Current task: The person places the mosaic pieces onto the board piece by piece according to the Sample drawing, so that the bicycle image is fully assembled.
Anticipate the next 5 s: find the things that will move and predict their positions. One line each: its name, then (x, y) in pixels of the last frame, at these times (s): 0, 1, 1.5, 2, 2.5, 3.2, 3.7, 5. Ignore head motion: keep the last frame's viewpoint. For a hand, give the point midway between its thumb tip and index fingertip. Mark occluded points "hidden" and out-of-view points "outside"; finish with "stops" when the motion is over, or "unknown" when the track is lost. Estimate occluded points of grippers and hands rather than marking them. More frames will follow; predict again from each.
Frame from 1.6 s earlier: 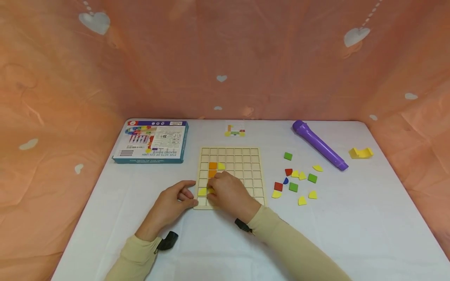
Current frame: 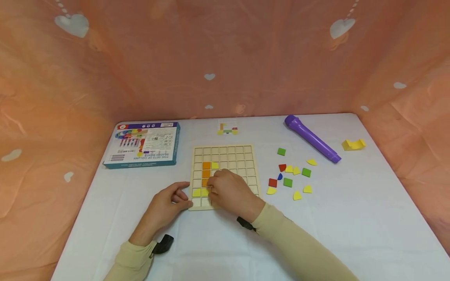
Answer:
yellow quarter-circle tile: (297, 196) (297, 196) (296, 196) (295, 196) (249, 190) (198, 200) stops
right hand: (208, 190) (286, 197) (290, 199) (290, 199) (247, 193) (196, 202) (193, 203) (235, 194)

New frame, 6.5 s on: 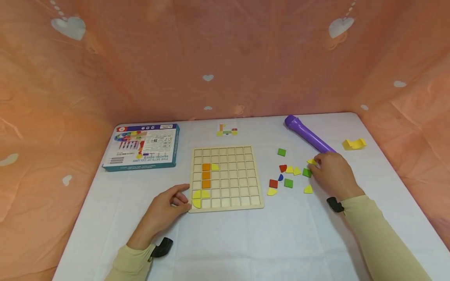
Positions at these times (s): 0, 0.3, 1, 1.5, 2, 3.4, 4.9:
yellow quarter-circle tile: (311, 162) (310, 162) (273, 167) (218, 189) (205, 201) stops
right hand: (309, 165) (304, 165) (268, 170) (214, 191) (202, 203) (203, 201) (285, 186)

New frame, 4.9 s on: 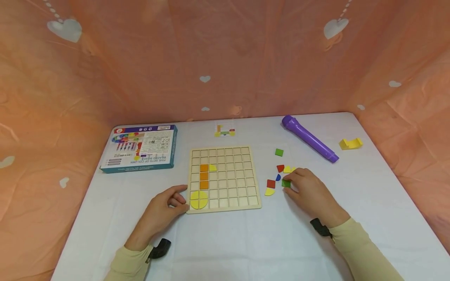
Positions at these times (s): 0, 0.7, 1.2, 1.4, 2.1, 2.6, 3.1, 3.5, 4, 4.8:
green square tile: (286, 183) (286, 183) (279, 180) (261, 179) (216, 191) stops
right hand: (283, 186) (284, 185) (276, 183) (259, 182) (212, 194) (210, 195) (210, 195) (210, 195) (223, 186) (292, 176)

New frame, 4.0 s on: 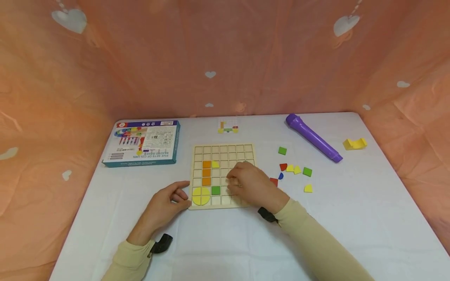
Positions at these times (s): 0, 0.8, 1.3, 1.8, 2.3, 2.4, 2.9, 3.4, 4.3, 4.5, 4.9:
green square tile: (307, 172) (307, 172) (308, 172) (308, 171) (301, 170) (297, 170) (258, 174) (229, 184) (225, 190) stops
right hand: (226, 183) (295, 175) (305, 174) (304, 174) (298, 173) (293, 172) (256, 175) (226, 186) (222, 192) (221, 192) (225, 188)

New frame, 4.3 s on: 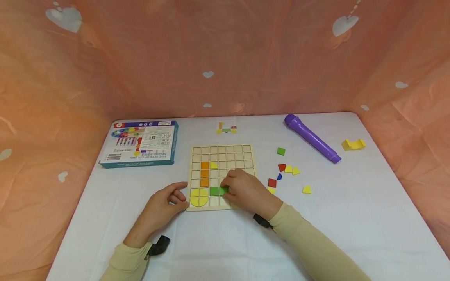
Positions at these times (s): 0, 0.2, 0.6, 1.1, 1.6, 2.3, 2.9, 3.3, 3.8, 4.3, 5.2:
green square tile: (281, 151) (281, 151) (281, 151) (281, 151) (281, 151) (281, 151) (280, 153) (268, 158) (240, 181) (233, 189) (233, 190)
right hand: (220, 193) (220, 193) (223, 189) (253, 159) (275, 153) (276, 154) (275, 156) (265, 161) (237, 183) (229, 192) (231, 189)

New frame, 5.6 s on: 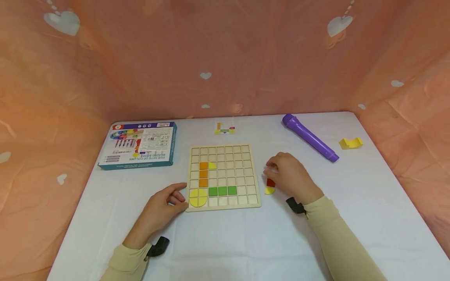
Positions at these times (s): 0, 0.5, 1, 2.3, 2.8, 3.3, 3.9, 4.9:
red quarter-circle tile: (280, 166) (280, 166) (278, 168) (247, 176) (240, 181) stops
right hand: (263, 170) (279, 169) (273, 172) (244, 179) (237, 183) (238, 183) (238, 183) (271, 179)

